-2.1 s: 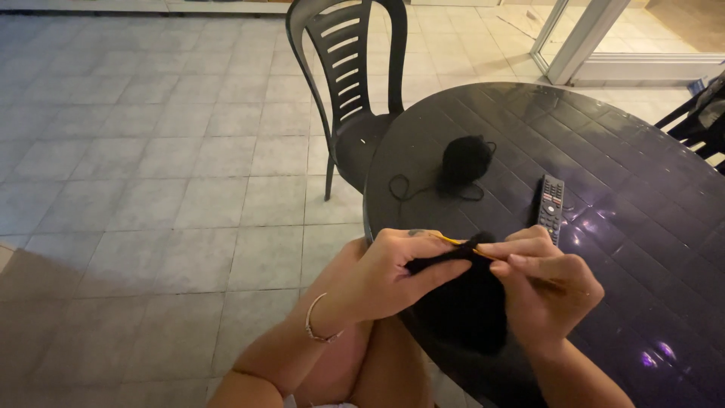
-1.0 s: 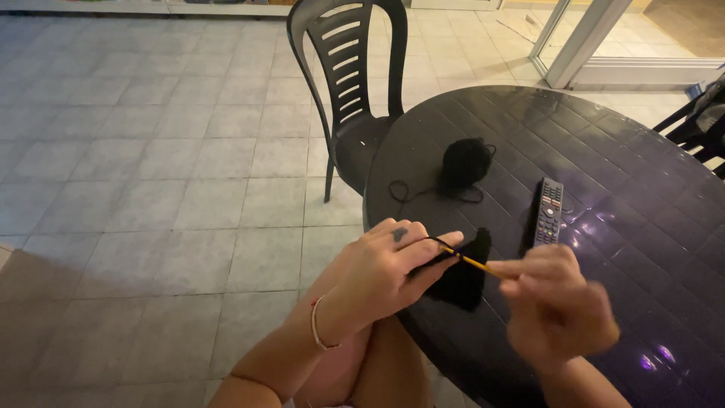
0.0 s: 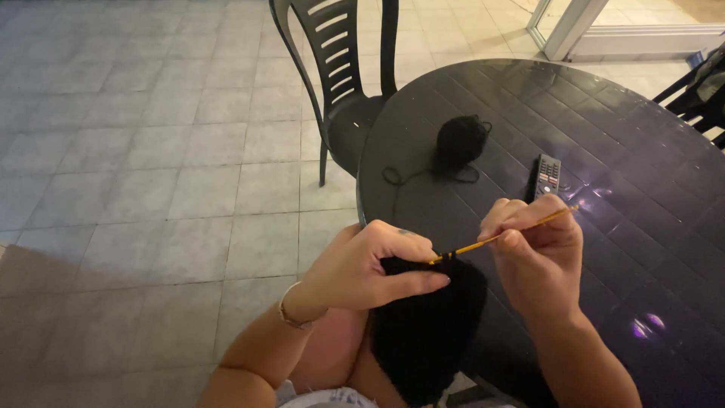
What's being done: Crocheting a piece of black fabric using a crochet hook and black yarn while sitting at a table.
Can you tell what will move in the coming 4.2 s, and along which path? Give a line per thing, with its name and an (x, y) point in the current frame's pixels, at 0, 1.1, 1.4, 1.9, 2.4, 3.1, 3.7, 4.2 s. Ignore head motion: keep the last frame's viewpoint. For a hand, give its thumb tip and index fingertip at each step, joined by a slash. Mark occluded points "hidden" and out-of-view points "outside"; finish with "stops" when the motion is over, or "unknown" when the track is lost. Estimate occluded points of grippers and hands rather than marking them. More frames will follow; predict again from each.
yellow crochet hook: (503, 235) (502, 221) (527, 260) (461, 268) (498, 256) (506, 232) (455, 262) (489, 273)
black crocheted fabric: (428, 323) (428, 293) (436, 285) (441, 260) (451, 278) (441, 280) (443, 258) (449, 294)
left hand: (446, 283)/(439, 282) (441, 262)/(442, 263) (444, 254)/(442, 255) (448, 243)/(435, 241) (448, 257)/(455, 239) (436, 254)/(442, 246) (440, 240)/(432, 234) (447, 267)/(453, 241)
right hand: (501, 236)/(507, 235) (500, 217)/(507, 217) (506, 250)/(518, 255) (460, 269)/(462, 276) (490, 256)/(506, 259) (509, 230)/(517, 232) (453, 271)/(465, 285) (488, 280)/(502, 276)

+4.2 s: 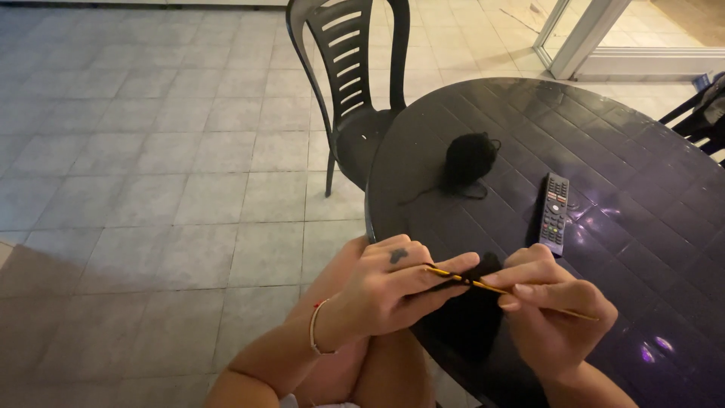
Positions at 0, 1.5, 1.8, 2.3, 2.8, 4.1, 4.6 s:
yellow crochet hook: (505, 292) (511, 268) (497, 251) (484, 245) (482, 241) (447, 199) (465, 211)
black crocheted fabric: (464, 312) (390, 341) (389, 330) (419, 314) (443, 320) (426, 269) (436, 276)
left hand: (462, 284)/(470, 259) (429, 309)/(403, 310) (429, 298)/(419, 300) (441, 281)/(436, 282) (464, 278)/(433, 282) (413, 235)/(419, 223) (429, 251)/(438, 229)
right hand: (504, 299)/(518, 296) (513, 266)/(520, 266) (503, 245)/(503, 247) (492, 236)/(493, 240) (488, 235)/(496, 245) (429, 277)/(439, 228) (459, 253)/(446, 237)

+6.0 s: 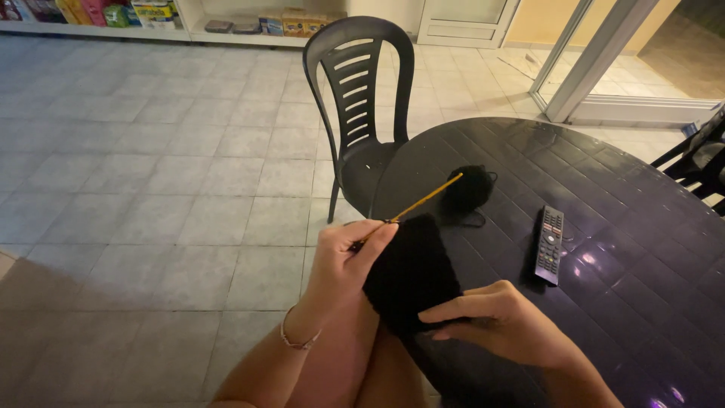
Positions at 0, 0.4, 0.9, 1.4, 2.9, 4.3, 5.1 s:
yellow crochet hook: (421, 201) (408, 197) (479, 271) (469, 273) (488, 252) (478, 275) (534, 271)
black crocheted fabric: (410, 274) (402, 269) (437, 326) (440, 328) (462, 311) (460, 300) (461, 307)
left hand: (392, 228)/(384, 255) (379, 230)/(366, 260) (437, 289)/(432, 294) (434, 313)/(432, 298) (447, 285)/(439, 282) (455, 277)/(455, 260) (448, 276)/(457, 270)
right hand: (437, 336)/(423, 318) (456, 322)/(447, 311) (465, 271)/(446, 267) (454, 279)/(454, 280) (474, 253)/(478, 255) (462, 273)/(478, 280) (519, 269)/(534, 269)

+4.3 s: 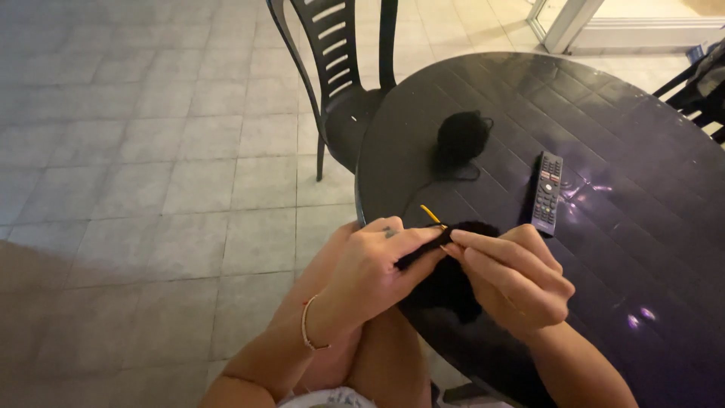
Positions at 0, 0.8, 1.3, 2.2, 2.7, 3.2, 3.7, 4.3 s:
yellow crochet hook: (467, 249) (531, 245) (499, 261) (503, 270) (503, 239) (487, 232) (480, 221) (510, 278)
black crocheted fabric: (447, 275) (448, 289) (453, 265) (463, 303) (447, 324) (397, 340) (421, 301) (432, 282)
left hand: (443, 251)/(442, 232) (433, 256)/(443, 246) (442, 252)/(438, 240) (447, 274)/(463, 238) (444, 279)/(437, 279) (413, 292)/(431, 285) (427, 268)/(433, 263) (435, 258)/(435, 248)
right hand: (449, 247)/(467, 256) (514, 245)/(530, 242) (487, 260)/(511, 271) (482, 272)/(509, 280) (490, 243)/(507, 243) (483, 231)/(488, 230) (478, 220)/(487, 221) (482, 269)/(503, 282)

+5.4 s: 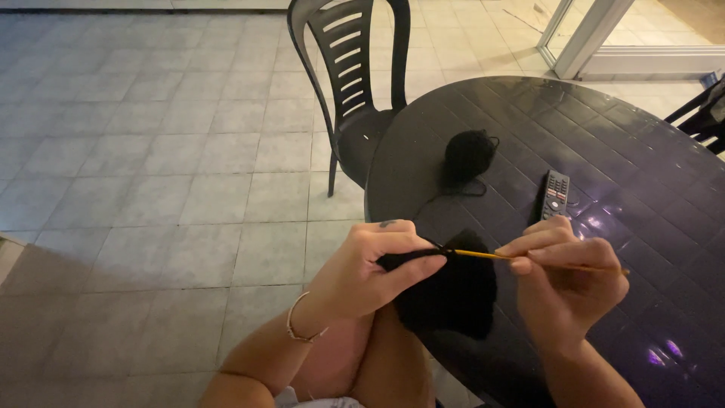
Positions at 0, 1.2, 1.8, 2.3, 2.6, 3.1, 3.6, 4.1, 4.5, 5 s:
yellow crochet hook: (532, 262) (495, 286) (506, 247) (491, 244) (485, 242) (506, 238) (497, 294) (489, 258) (528, 247) (503, 271)
black crocheted fabric: (450, 290) (463, 307) (458, 318) (400, 336) (408, 327) (429, 292) (441, 272) (449, 263) (446, 286) (456, 246)
left hand: (438, 263)/(441, 262) (454, 283)/(464, 262) (454, 287)/(443, 289) (419, 305)/(427, 293) (420, 293)/(427, 287) (442, 267)/(446, 259) (444, 256)/(447, 245) (448, 261)/(452, 241) (436, 255)/(441, 254) (444, 254)/(440, 235)
right hand: (511, 258)/(533, 263) (479, 281)/(501, 295) (502, 249)/(512, 250) (494, 241)/(492, 241) (493, 236)/(489, 236) (505, 233)/(514, 235) (490, 282)/(491, 296) (476, 255)/(497, 268) (520, 243)/(536, 244) (505, 278)/(507, 288)

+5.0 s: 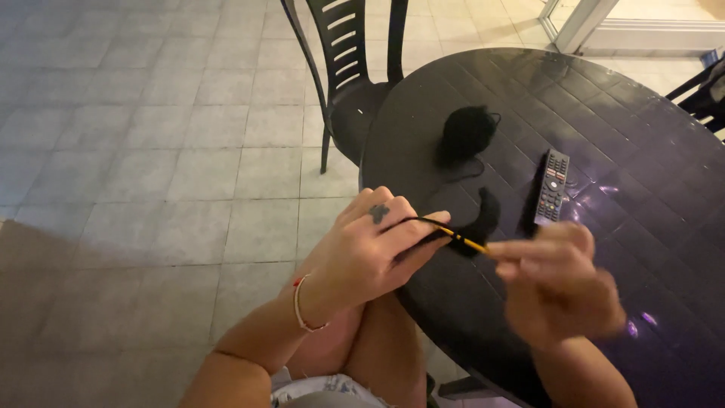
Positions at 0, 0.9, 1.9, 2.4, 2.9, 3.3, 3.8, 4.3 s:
yellow crochet hook: (510, 260) (521, 251) (475, 243) (488, 231) (477, 209) (509, 204) (548, 241) (490, 260)
black crocheted fabric: (462, 232) (439, 331) (436, 311) (445, 287) (450, 256) (456, 253) (451, 252) (446, 243)
left hand: (448, 240)/(445, 220) (447, 296)/(445, 290) (451, 278)/(445, 272) (428, 267)/(424, 259) (414, 264)/(407, 254) (435, 221)/(435, 229) (435, 224)/(452, 213) (440, 229)/(446, 213)
right hand: (512, 267)/(513, 277) (519, 253)/(531, 249) (485, 238)/(478, 244) (482, 231)/(483, 232) (474, 207)/(477, 212) (504, 199)/(510, 203) (539, 231)/(562, 238) (479, 250)/(502, 266)

